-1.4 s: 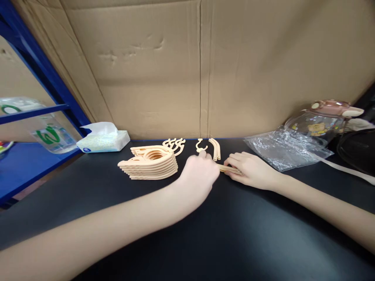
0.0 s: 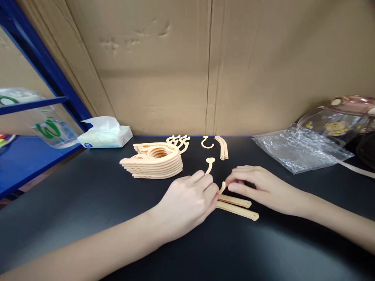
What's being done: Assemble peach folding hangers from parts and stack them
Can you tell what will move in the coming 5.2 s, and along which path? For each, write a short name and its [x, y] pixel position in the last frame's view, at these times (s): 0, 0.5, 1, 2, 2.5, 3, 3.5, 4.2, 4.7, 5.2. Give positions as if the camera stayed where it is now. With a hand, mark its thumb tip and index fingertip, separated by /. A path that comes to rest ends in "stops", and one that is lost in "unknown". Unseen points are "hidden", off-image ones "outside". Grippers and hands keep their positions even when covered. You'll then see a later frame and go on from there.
peach hanger hook: [211, 176] [223, 171] [231, 172] [228, 172] [228, 172] [231, 171] [233, 171] [236, 176] stops
small bunch of peach hanger hooks: [173, 141] [173, 141] [173, 141] [173, 141] [173, 140] [173, 140] [168, 140] [197, 158] [232, 180] [235, 183]
left hand: [217, 193]/[211, 196] [222, 199]/[223, 190] [219, 207]/[213, 203] [182, 140]/[170, 143] [178, 141]/[173, 142] [177, 143]/[174, 142] [175, 140]/[171, 140] [229, 165]/[221, 170] [222, 174]/[217, 174] [213, 179]/[213, 186]
right hand: [227, 192]/[226, 193] [233, 183]/[234, 183] [243, 178]/[242, 181] [240, 183]/[239, 180] [243, 184]/[243, 188] [245, 184]/[245, 186] [247, 183]/[249, 186] [252, 188]/[251, 188] stops

